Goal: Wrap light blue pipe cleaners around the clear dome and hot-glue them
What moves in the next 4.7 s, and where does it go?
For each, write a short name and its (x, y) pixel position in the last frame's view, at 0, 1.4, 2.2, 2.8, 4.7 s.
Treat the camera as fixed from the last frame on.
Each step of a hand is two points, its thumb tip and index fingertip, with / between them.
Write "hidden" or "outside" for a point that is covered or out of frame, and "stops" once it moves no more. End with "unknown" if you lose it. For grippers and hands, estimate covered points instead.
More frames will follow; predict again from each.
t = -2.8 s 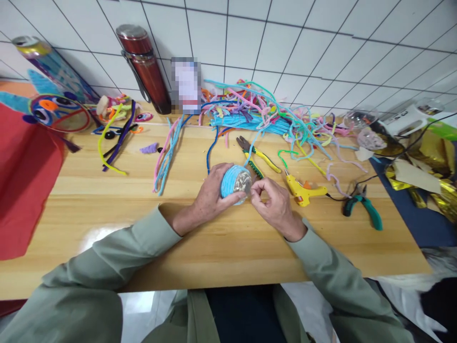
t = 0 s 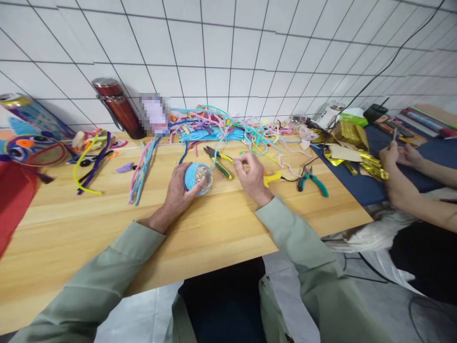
left hand: (203, 181)/(192, 164) (205, 189)/(195, 166) (210, 190)/(204, 169) (205, 190)/(192, 165) (196, 181)/(193, 163)
right hand: (236, 159)/(239, 161) (233, 164)/(231, 168) (218, 191)/(215, 176) (230, 171)/(229, 179) (212, 184)/(209, 167)

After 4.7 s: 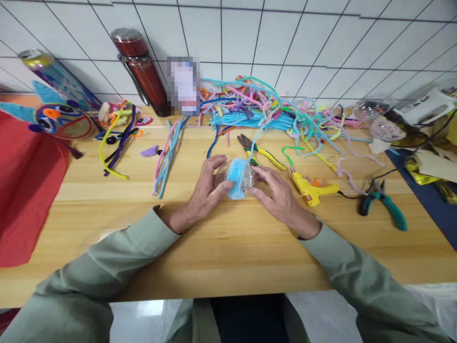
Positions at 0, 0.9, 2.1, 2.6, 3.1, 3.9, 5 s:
yellow hot glue gun: (311, 191) (311, 191) (350, 179) (284, 176) stops
left hand: (231, 186)/(228, 160) (241, 198)/(231, 162) (240, 192)/(230, 160) (242, 196)/(232, 159) stops
right hand: (249, 190)/(246, 167) (247, 195)/(247, 169) (332, 181)/(332, 173) (281, 187)/(278, 192) (282, 189)/(273, 193) (280, 189)/(281, 201) (281, 188)/(282, 201)

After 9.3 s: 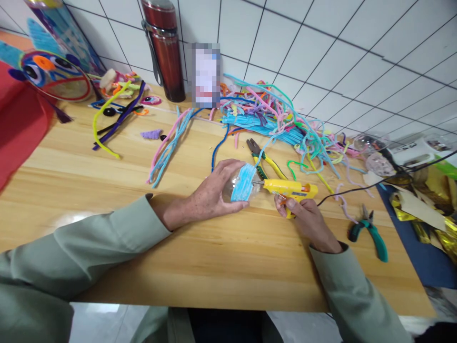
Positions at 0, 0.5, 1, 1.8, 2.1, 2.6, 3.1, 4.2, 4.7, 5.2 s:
clear dome wrapped in light blue pipe cleaners: (243, 184) (242, 183) (241, 182) (232, 165) (235, 170) (244, 189) (242, 192) (237, 180) (246, 198) (244, 199)
yellow hot glue gun: (291, 191) (367, 188) (317, 210) (345, 230) stops
long light blue pipe cleaner: hidden hidden hidden (282, 134) (281, 133) (301, 155) (300, 153) (317, 141) (344, 87) (321, 139)
left hand: (246, 204)/(249, 165) (243, 201)/(247, 165) (244, 199)/(244, 164) (239, 180)/(227, 147) (242, 186)/(234, 152) (245, 205)/(252, 170) (245, 206)/(252, 176) (239, 192)/(239, 163) (246, 210)/(256, 182) (245, 213)/(255, 185)
right hand: (287, 200)/(282, 212) (337, 198)/(327, 192) (318, 218)/(312, 200) (263, 157)/(265, 164) (261, 158)/(260, 162) (283, 178)/(285, 185) (268, 178)/(272, 186) (327, 155)/(322, 156) (358, 123)/(355, 137) (305, 168)/(300, 164)

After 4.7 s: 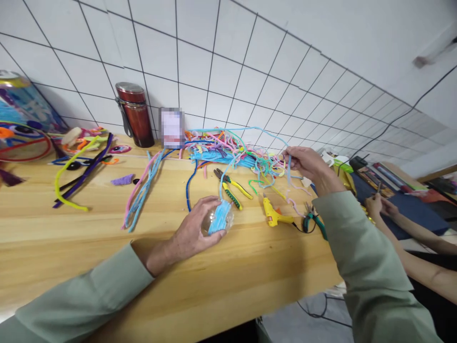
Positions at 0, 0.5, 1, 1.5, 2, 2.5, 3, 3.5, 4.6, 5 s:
long light blue pipe cleaner: (266, 131) (257, 166) (260, 168) (261, 168) (259, 171) (254, 171) stops
right hand: (279, 151)/(282, 159) (252, 186)/(251, 183) (253, 188)/(252, 186) (252, 189)/(251, 187) (247, 194)/(247, 190) (228, 216)/(230, 212) (226, 216)/(228, 213) stops

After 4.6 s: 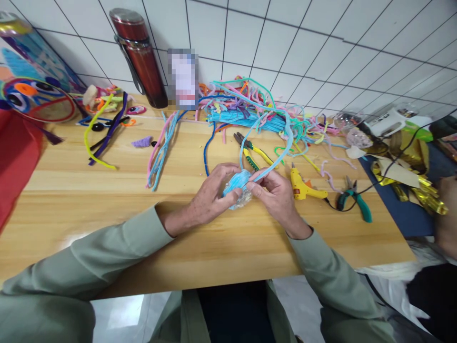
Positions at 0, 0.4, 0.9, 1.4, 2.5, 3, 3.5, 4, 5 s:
long light blue pipe cleaner: (290, 133) (289, 133) (284, 132) (279, 132) (282, 134) (281, 136) (279, 138) (274, 141) (273, 143)
right hand: (244, 183)/(249, 182) (243, 183)/(248, 183) (241, 183)/(251, 184) (253, 178)/(258, 165) (249, 186)/(248, 191) (249, 184)/(246, 191) (250, 185)/(246, 189) (250, 182)/(249, 188) (251, 179)/(248, 183)

